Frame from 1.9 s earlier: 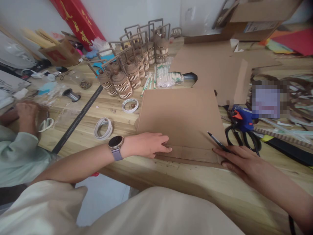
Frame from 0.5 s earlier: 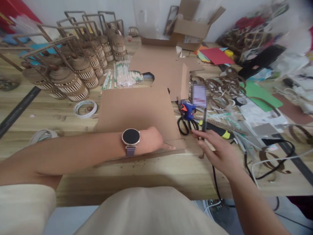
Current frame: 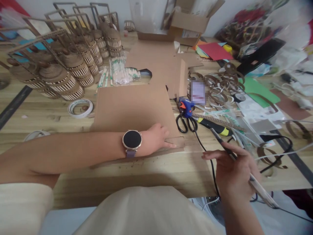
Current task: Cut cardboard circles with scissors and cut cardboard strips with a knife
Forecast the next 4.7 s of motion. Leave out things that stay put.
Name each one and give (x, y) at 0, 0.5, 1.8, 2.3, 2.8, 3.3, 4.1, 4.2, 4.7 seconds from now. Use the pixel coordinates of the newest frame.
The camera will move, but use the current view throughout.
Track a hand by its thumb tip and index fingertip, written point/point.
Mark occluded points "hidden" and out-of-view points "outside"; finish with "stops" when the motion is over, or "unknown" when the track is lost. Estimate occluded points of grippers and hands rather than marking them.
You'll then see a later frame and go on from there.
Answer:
black and clear pen: (241, 166) (199, 173) (226, 167) (183, 165) (220, 161) (196, 161) (162, 166) (157, 165) (153, 165)
left hand: (149, 148)/(175, 147) (148, 146)/(174, 151) (152, 146)/(176, 154) (146, 146)/(175, 151) (147, 144)/(174, 147) (140, 145)/(169, 151) (124, 147)/(151, 151) stops
right hand: (242, 157)/(224, 148) (181, 161)/(177, 159) (201, 151)/(198, 152) (165, 156)/(162, 160) (196, 150)/(193, 151) (183, 146)/(180, 142) (142, 160)/(139, 162) (139, 160)/(135, 162) (137, 159)/(133, 163)

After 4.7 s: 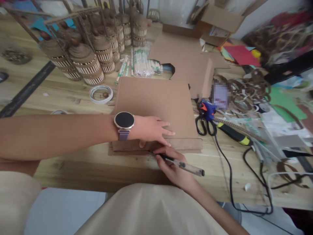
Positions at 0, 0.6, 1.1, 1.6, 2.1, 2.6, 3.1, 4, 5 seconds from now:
black and clear pen: (176, 163) (191, 168) (199, 170) (160, 166) (155, 165) (209, 161) (189, 164) (138, 165) (156, 164)
left hand: (143, 140)/(168, 148) (143, 140)/(166, 148) (130, 139)/(153, 150) (131, 142)/(153, 148) (131, 140)/(154, 148) (131, 140)/(155, 148) (121, 142)/(145, 146) (122, 139)/(140, 148) (119, 142)/(140, 148)
right hand: (158, 154)/(154, 157) (183, 154)/(175, 148) (179, 151)/(172, 144) (140, 157)/(134, 158) (137, 156)/(132, 157) (178, 153)/(177, 154) (172, 150)/(167, 146) (121, 157)/(117, 158) (137, 156)/(136, 156)

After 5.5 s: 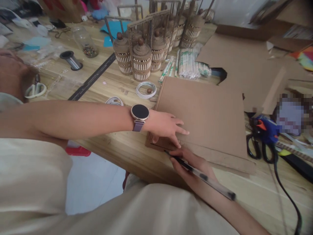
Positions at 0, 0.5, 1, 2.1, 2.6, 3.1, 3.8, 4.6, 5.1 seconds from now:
black and clear pen: (198, 174) (197, 168) (225, 176) (201, 168) (202, 168) (201, 168) (204, 174) (172, 155) (166, 154)
left hand: (155, 138)/(177, 148) (154, 138)/(174, 148) (152, 138)/(177, 146) (144, 139)/(157, 141) (145, 139)/(156, 141) (146, 141)/(155, 144) (146, 141)/(155, 146) (148, 138)/(155, 145) (146, 136)/(151, 146)
right hand: (174, 158)/(170, 157) (174, 155)/(172, 155) (209, 159)/(203, 152) (189, 151)/(182, 148) (188, 151)/(181, 149) (188, 151)/(180, 148) (171, 149)/(162, 146) (158, 147)/(154, 148) (156, 145)/(152, 147)

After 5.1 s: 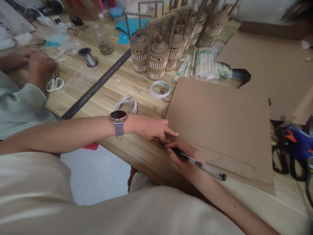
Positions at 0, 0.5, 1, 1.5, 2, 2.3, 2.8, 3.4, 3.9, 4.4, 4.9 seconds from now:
black and clear pen: (193, 161) (192, 162) (186, 160) (236, 136) (227, 106) stops
cardboard sheet with creased flap: (217, 121) (217, 121) (217, 121) (217, 121) (224, 122) (224, 110) (224, 102) (220, 101) stops
plain rectangular cardboard sheet: hidden hidden hidden hidden hidden (224, 149) (224, 149) (217, 142) (248, 134) (220, 137) (212, 138)
left hand: (158, 137)/(163, 148) (157, 135)/(162, 148) (158, 137)/(159, 147) (157, 135)/(169, 139) (174, 142)/(180, 140) (192, 128)/(195, 127) (202, 117)/(203, 116) (184, 160)/(192, 150) (196, 144)/(202, 144) (181, 146)/(188, 146) (167, 150)/(178, 152)
right hand: (169, 148)/(164, 149) (169, 148)/(164, 149) (168, 149)/(162, 151) (234, 127)/(232, 125) (259, 159)/(242, 152) (283, 183)/(264, 173) (264, 181)/(250, 173) (277, 181)/(261, 179) (241, 198)/(229, 194) outside/(308, 174) outside

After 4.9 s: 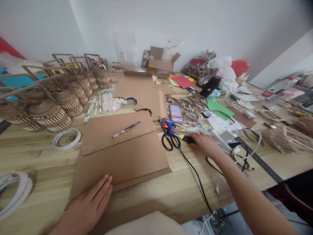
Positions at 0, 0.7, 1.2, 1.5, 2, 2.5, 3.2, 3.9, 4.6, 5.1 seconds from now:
yellow and black utility knife: (190, 140) (180, 188) (141, 193) (131, 183) (137, 171) (131, 173) stops
left hand: (95, 198)/(112, 188) (102, 205)/(109, 189) (84, 198)/(104, 184) (87, 185)/(105, 176) (112, 160)/(116, 149) (125, 160)/(124, 145) unknown
right hand: (190, 144)/(189, 140) (173, 177)/(172, 178) (142, 189)/(139, 176) (133, 184)/(131, 167) (131, 168)/(139, 168) (131, 176)/(130, 174) (133, 175)/(135, 172) (140, 170)/(135, 171) (142, 168)/(137, 172) (143, 167)/(139, 172)

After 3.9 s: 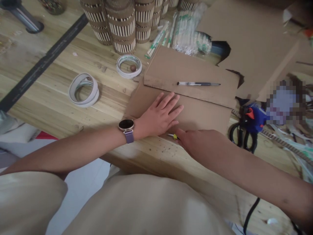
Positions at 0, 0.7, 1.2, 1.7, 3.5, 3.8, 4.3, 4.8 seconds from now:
yellow and black utility knife: (178, 138) (177, 138) (179, 139) (181, 140) hidden (195, 146) (199, 148) (205, 151)
right hand: (188, 142)/(179, 138) (194, 142)/(182, 140) (195, 142)/(184, 141) (196, 143)/(185, 143) unknown

